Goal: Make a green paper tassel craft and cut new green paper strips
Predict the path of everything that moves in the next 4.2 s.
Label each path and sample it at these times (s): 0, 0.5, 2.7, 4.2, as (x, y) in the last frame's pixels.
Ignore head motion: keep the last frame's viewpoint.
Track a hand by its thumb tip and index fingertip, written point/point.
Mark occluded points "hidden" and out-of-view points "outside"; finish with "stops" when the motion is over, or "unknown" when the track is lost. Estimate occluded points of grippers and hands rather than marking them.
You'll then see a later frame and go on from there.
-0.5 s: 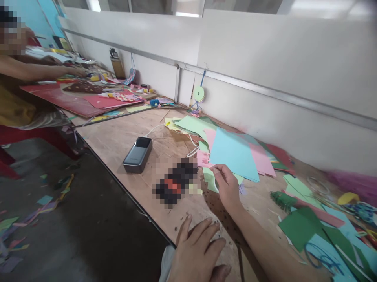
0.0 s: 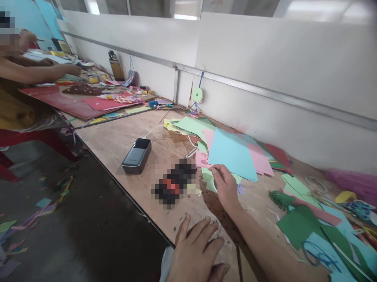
light blue paper disc ornament with cord and tassel: hidden hidden outside (347, 227)
left hand: (227, 261)/(223, 241) (227, 262)/(223, 240) outside (356, 204)/(349, 213)
right hand: (214, 169)/(211, 170) (214, 168)/(210, 169) outside outside/(352, 208)

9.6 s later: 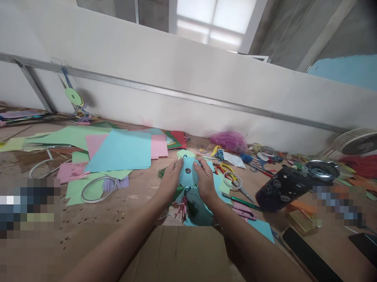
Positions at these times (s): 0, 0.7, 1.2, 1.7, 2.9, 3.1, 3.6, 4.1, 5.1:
light blue paper disc ornament with cord and tassel: (188, 173) (189, 175) (190, 176) (191, 172) (191, 173) (193, 175) (190, 178) (204, 149) (189, 146)
left hand: (184, 159)/(187, 163) (189, 158)/(183, 169) (186, 158)/(189, 166) (186, 158)/(181, 170) (193, 166)/(190, 171) (193, 168)/(189, 174) (193, 171)/(190, 176) (197, 176)/(197, 164) (188, 209)/(194, 205)
right hand: (195, 163)/(192, 163) (195, 161)/(193, 166) (198, 161)/(194, 165) (200, 158)/(197, 162) (195, 160)/(194, 163) (197, 160)/(196, 161) (209, 152)/(209, 151) (220, 69)/(215, 90) outside/(214, 20)

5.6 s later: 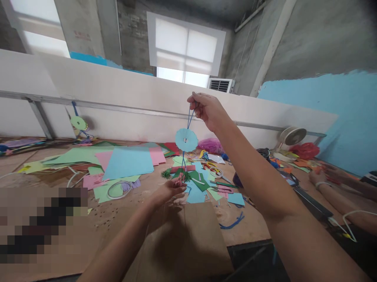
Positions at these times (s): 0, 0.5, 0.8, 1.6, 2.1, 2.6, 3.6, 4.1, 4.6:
light blue paper disc ornament with cord and tassel: (186, 141) (189, 147) (193, 153) (188, 152) (189, 156) (188, 157) (187, 159) (190, 156) (189, 155)
left hand: (189, 189)/(188, 186) (180, 173)/(174, 163) (182, 151)/(180, 146) (190, 146)/(187, 146) (187, 147)/(186, 151) (184, 146)/(184, 152) (182, 147)/(183, 153) (189, 146)/(189, 149) (192, 155)/(192, 153)
right hand: (191, 92)/(189, 102) (194, 103)/(193, 112) (194, 110)/(192, 119) (193, 141)/(190, 146) (193, 146)/(192, 152) (193, 148)/(190, 151) (193, 149)/(188, 151) (195, 146)/(192, 151) (196, 146)/(193, 150)

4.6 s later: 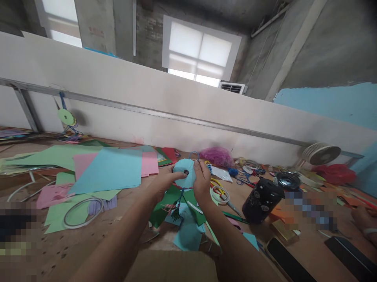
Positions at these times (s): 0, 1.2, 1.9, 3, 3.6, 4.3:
light blue paper disc ornament with cord and tassel: (185, 174) (181, 178) (191, 194) (168, 154) (159, 149) (153, 150)
left hand: (188, 175)/(189, 171) (185, 174)/(184, 173) (198, 184)/(200, 184) (171, 135)/(170, 140) (162, 131)/(161, 135) (154, 131)/(156, 136)
right hand: (196, 162)/(192, 167) (199, 156)/(196, 160) (198, 158)/(192, 157) (172, 180)/(165, 179) (166, 194)/(162, 187) (162, 200)/(160, 198)

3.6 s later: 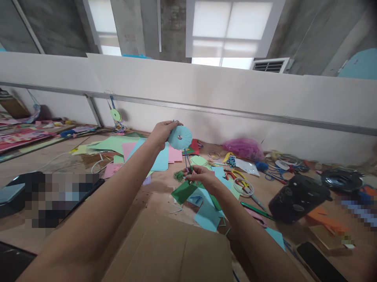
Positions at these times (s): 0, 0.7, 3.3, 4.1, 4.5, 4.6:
light blue paper disc ornament with cord and tassel: (180, 138) (176, 139) (78, 175) stops
left hand: (182, 121)/(182, 125) (176, 122)/(177, 126) (75, 174)/(79, 173) (128, 196)/(137, 189) (140, 174)/(142, 163) (139, 176)/(140, 164)
right hand: (186, 178)/(183, 171) (183, 182)/(183, 181) (187, 186)/(188, 186) stops

